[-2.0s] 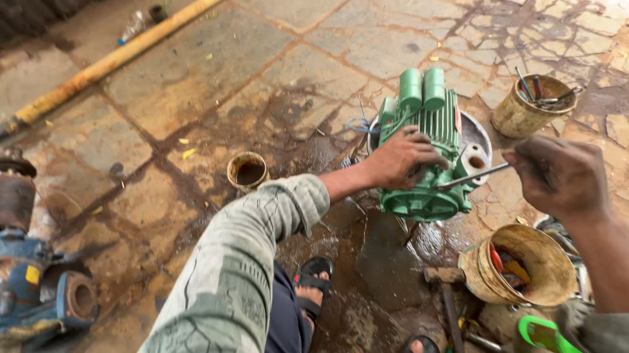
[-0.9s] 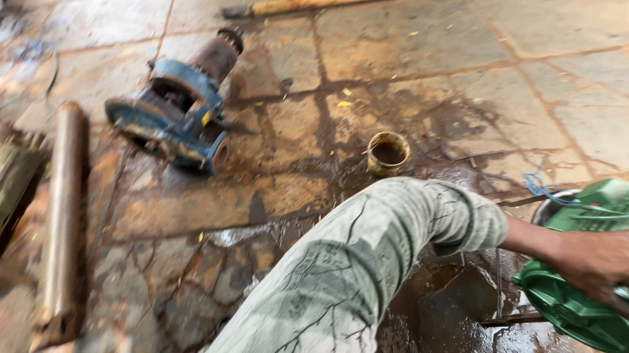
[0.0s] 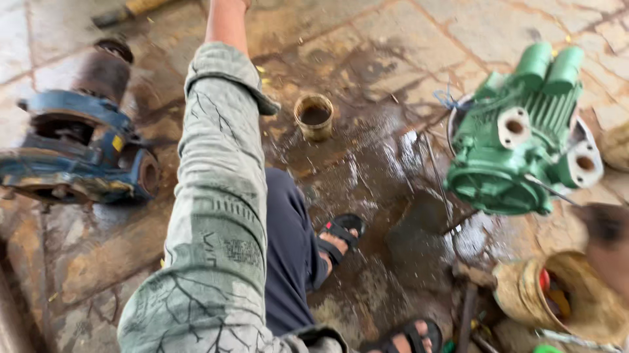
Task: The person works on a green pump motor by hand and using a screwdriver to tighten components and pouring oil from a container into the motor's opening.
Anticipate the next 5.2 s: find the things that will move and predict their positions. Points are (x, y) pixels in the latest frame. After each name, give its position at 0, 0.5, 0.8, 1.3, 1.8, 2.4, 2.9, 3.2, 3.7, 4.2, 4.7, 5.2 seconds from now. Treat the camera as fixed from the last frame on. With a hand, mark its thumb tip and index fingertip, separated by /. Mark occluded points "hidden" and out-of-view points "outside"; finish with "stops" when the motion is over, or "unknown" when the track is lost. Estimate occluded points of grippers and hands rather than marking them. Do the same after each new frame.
steel combination wrench: (562, 196) (542, 219) (531, 232) (513, 253) (533, 266) (532, 268) (546, 274) (542, 277) (485, 272) (514, 278) (473, 255) (477, 256)
left hand: (489, 139)/(504, 123) (530, 153)/(559, 110) (510, 193)/(564, 142) (526, 196)/(554, 156) (524, 198)/(551, 161) (525, 196)/(546, 164) (530, 193)/(543, 164) (533, 191)/(543, 165) (537, 188)/(531, 168) (534, 181)/(525, 166) (541, 179)/(535, 167) (542, 181)/(535, 169)
right hand: (536, 245)/(548, 244) (478, 258)/(489, 260) (478, 258)/(487, 269) (498, 241)/(507, 239) (494, 253)/(506, 251) (492, 255)/(505, 255) (498, 249)/(513, 250) (494, 252)/(507, 254) (474, 255)/(479, 248) (493, 250)/(497, 246) (476, 248)/(468, 243) (482, 249)/(472, 246)

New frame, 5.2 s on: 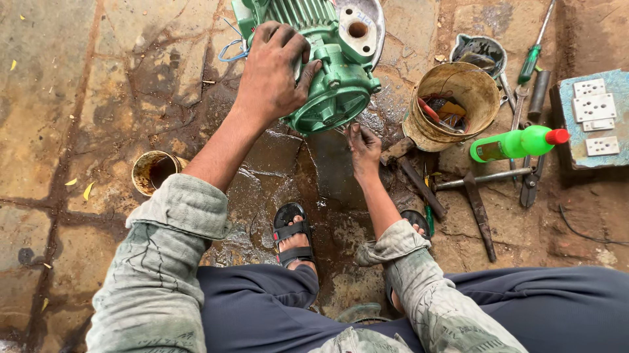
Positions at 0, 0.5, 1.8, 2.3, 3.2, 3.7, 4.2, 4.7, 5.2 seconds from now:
steel combination wrench: (358, 136) (400, 104) (400, 110) (395, 133) (423, 187) (415, 178) (440, 119) (426, 69) (427, 66)
left hand: (316, 62)/(303, 58) (318, 62)/(303, 51) (325, 70)/(317, 57) (321, 79)/(309, 68) outside outside unknown
right hand: (355, 129)/(348, 133) (360, 126)/(361, 114) (370, 127)/(367, 117) (367, 137)/(369, 131) (405, 196)/(406, 192) (400, 184)/(403, 181) (418, 132)/(413, 126) (401, 86)/(411, 82) (404, 85)/(414, 86)

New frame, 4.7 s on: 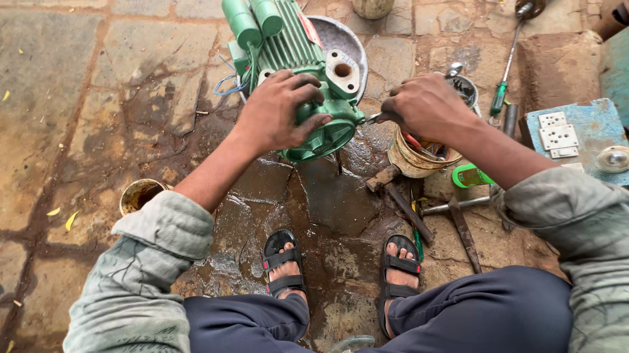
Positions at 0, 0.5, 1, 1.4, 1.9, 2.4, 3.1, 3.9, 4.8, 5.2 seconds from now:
steel combination wrench: (408, 98) (408, 95) (408, 99) (414, 122) (281, 166) (273, 175) (274, 167) (273, 167) (328, 173) (321, 169)
left hand: (328, 122)/(315, 106) (318, 100)/(311, 95) (301, 96)/(311, 81) (313, 97)/(308, 78) (313, 79)/(295, 84) (316, 81)/(300, 91) (312, 80)/(310, 79) (313, 79)/(309, 84) (318, 73)/(306, 79) (320, 76)/(304, 84)
right hand: (387, 113)/(395, 109) (389, 112)/(398, 112) (380, 115)/(390, 120) (377, 134)/(390, 136) (273, 162)/(265, 173) (276, 160)/(270, 166) (278, 159)/(276, 167) (274, 159)/(269, 166) (318, 170)/(318, 165) (308, 166)/(310, 163)

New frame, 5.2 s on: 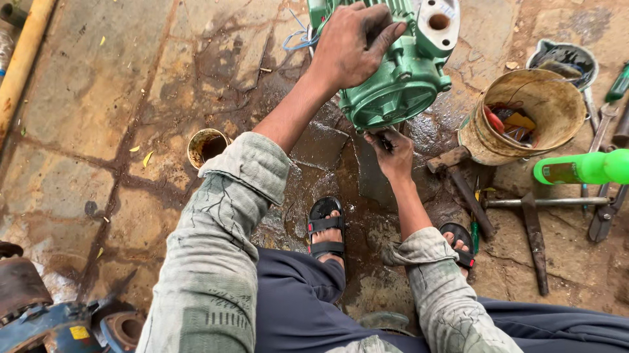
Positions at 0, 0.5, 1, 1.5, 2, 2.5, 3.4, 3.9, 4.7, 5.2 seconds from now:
steel combination wrench: (382, 141) (363, 145) (371, 148) (367, 153) (368, 153) (333, 163) (465, 17) outside outside outside
left hand: (404, 27)/(382, 37) (408, 30)/(385, 39) (411, 35)/(389, 46) (414, 36)/(391, 48) (420, 35)/(395, 46) (411, 23)/(386, 35) (420, 73)/(429, 57) outside outside outside
right hand: (368, 137)/(370, 134) (358, 140)/(355, 143) (363, 142)/(360, 145) (360, 144)/(358, 150) (359, 145)/(361, 147) (341, 147)/(327, 158) outside outside outside outside

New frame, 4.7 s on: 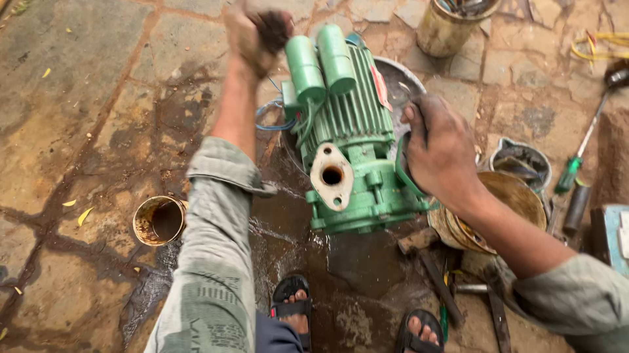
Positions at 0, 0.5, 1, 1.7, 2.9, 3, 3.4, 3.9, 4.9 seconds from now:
steel combination wrench: (417, 120) (408, 115) (427, 198) (432, 172) (424, 233) (423, 225) (421, 202) stops
left hand: outside/(290, 30) (251, 6)/(270, 21) (385, 243)/(382, 184) (392, 232)/(388, 190) (379, 211)/(387, 194) stops
right hand: (410, 108)/(411, 112) (409, 105)/(409, 108) (446, 161)/(443, 162) (433, 153)/(428, 157) (411, 156)/(455, 161) (437, 123)/(477, 140) (408, 218)/(443, 204) (423, 216)/(430, 202) (416, 201)/(459, 206)

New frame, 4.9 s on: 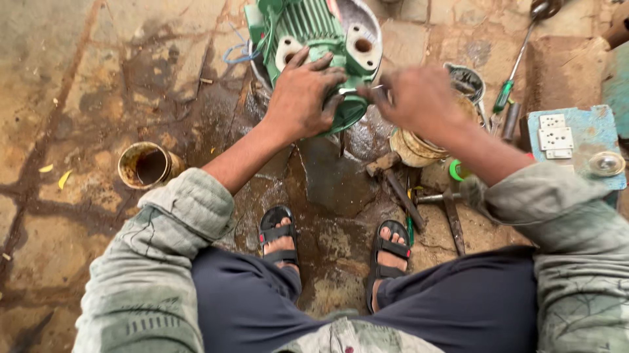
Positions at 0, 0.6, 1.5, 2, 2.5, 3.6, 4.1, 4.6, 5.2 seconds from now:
steel combination wrench: (371, 89) (395, 128) (366, 125) (362, 128) (359, 125) (258, 194) (163, 138) (133, 170) (261, 152)
left hand: (336, 101)/(342, 82) (346, 135)/(338, 83) (346, 132)/(283, 128) (345, 133)/(285, 132) (340, 133)/(283, 131) (260, 194)/(246, 203) (160, 126)/(152, 137) (139, 165)/(125, 173) (257, 157)/(256, 150)
right hand: (368, 90)/(404, 94) (385, 129)/(404, 130) (370, 130)/(384, 126) (370, 134)/(383, 130) (369, 122)/(385, 122) (380, 167)/(390, 166) (378, 207)/(382, 199) (308, 222)/(308, 220) (308, 131)/(310, 130)

